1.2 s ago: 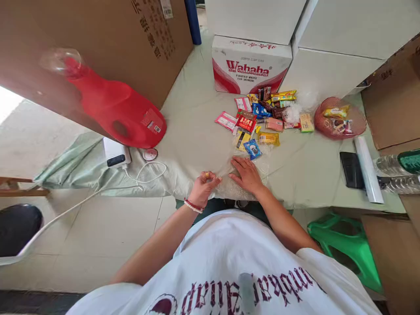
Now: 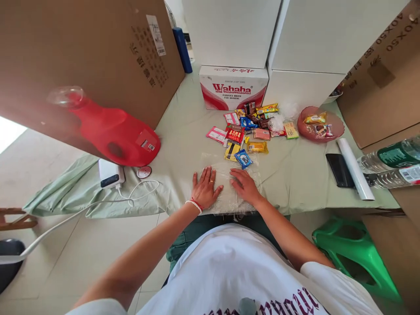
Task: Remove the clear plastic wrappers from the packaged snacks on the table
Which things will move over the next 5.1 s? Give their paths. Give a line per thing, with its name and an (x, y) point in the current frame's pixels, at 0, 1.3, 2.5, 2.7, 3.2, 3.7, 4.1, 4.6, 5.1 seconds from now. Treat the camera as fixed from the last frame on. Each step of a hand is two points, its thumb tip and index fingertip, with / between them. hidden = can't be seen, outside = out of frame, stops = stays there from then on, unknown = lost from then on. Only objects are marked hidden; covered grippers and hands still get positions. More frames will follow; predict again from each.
flat red snack packet: (235, 135) (278, 148) (282, 157) (282, 157) (287, 157) (229, 181) (229, 178) (226, 177) (226, 181)
small red candy packet: (278, 133) hidden (286, 134) (291, 142) (288, 155) (228, 177) (228, 175) (225, 174) (227, 179)
left hand: (220, 184)/(215, 169) (220, 187)/(215, 171) (219, 187)/(216, 171) (219, 187)/(216, 171) (221, 188)/(215, 171) (217, 185)/(214, 170) (217, 185)/(214, 170) (216, 185)/(215, 170) (212, 182)/(213, 170)
right hand: (230, 180)/(228, 173) (280, 151)/(282, 151) (282, 139)/(286, 134) (286, 147)/(291, 143) (284, 159)/(288, 151) (231, 187)/(227, 172) (232, 182)/(230, 170) (231, 182)/(224, 170) (234, 209)/(232, 185)

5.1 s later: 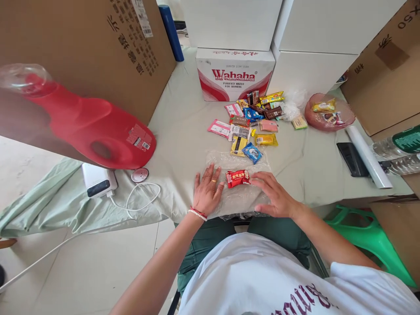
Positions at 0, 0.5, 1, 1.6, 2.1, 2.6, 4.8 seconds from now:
clear plastic film sheet: (238, 191) (239, 188) (236, 175) (236, 173) (229, 180) (252, 177) hidden
left hand: (221, 182)/(220, 168) (213, 215)/(222, 200) (200, 171)/(198, 170) (234, 189)/(241, 178) (199, 179)/(206, 176) (239, 180)/(240, 176) (207, 189)/(211, 183)
right hand: (251, 210)/(246, 183) (260, 199)/(255, 198) (258, 159)/(254, 155) (242, 156)/(239, 158) (241, 187)/(228, 183) unknown

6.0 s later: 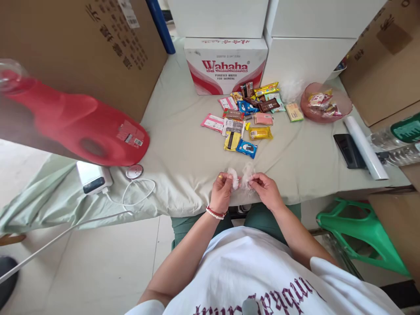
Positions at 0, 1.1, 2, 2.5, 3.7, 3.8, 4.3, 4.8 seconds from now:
clear plastic film sheet: (247, 178) (290, 194) (250, 191) (250, 187) (238, 181) (238, 179) (243, 170) (244, 174)
right hand: (248, 182)/(251, 181) (297, 191)/(295, 191) (273, 183)/(269, 184) (281, 170)/(279, 168) (263, 168)/(266, 170) (263, 169)/(265, 171) (269, 169)/(268, 172) (268, 170)/(267, 173)

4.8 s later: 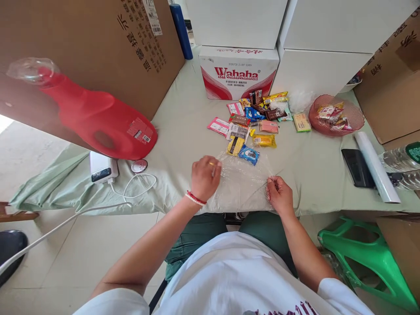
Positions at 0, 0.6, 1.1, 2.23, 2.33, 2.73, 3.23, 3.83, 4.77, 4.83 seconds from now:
clear plastic film sheet: (243, 179) (248, 182) (250, 184) (247, 182) stops
mint green snack packet: (283, 111) (283, 111) (283, 111) (283, 110) (289, 112) (290, 125) (238, 182) stops
dark brown snack packet: (274, 114) (274, 114) (274, 114) (274, 114) (274, 114) (274, 114) (274, 114) (276, 115) (279, 118) (284, 117)
left hand: (216, 163)/(217, 163) (228, 183)/(222, 163) (228, 183)/(221, 163) (223, 184)/(219, 165) (224, 185)/(218, 166) (226, 186)/(219, 166) (223, 186)/(218, 167) stops
right hand: (267, 178)/(267, 182) (271, 167)/(279, 161) (276, 171)/(273, 165) (288, 117)/(292, 118) (295, 117)/(298, 117) (295, 134)/(297, 136) (245, 137)/(244, 135) (266, 114)/(268, 114) (249, 117)/(249, 109) (254, 118)/(255, 110)

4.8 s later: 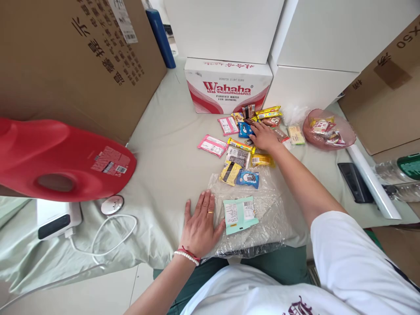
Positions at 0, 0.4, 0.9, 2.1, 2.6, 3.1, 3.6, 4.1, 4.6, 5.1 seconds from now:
small yellow and black candy packet: hidden hidden hidden hidden hidden hidden (250, 185) (234, 211) (236, 212) (233, 207)
right hand: (249, 134)/(249, 126) (246, 144)/(247, 143) (238, 139)/(237, 132) (256, 134)/(259, 131) (267, 141)/(264, 142) (261, 146)/(255, 140) (254, 191)/(248, 184) (241, 219)/(230, 207) (239, 218)/(231, 204) (234, 214)/(230, 197)

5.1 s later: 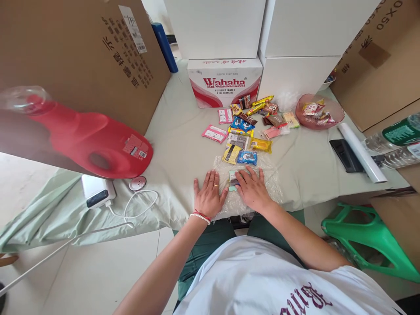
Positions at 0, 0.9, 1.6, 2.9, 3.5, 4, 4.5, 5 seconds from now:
clear plastic film sheet: (247, 184) (241, 178) (241, 176) (248, 179) (248, 181) (237, 177) (260, 155) (313, 112)
mint green snack packet: (238, 180) (238, 180) (243, 181) (241, 178) (243, 180) (237, 178) (259, 156) (313, 113)
small yellow and black candy packet: (235, 182) (243, 184) (244, 182) hidden (248, 183) (238, 179) (260, 156) (314, 111)
left hand: (225, 188)/(219, 172) (213, 187)/(212, 192) (227, 194)/(235, 186) (243, 187)/(245, 182) (246, 199)/(251, 181) (219, 205)/(231, 197) (214, 197)/(220, 192) (214, 196)/(219, 190)
right hand: (236, 186)/(232, 174) (266, 185)/(261, 186) (243, 159)/(242, 152) (245, 196)/(240, 197) (263, 178)/(262, 180) (231, 190)/(230, 179) (270, 155)/(263, 147) (323, 103)/(320, 110)

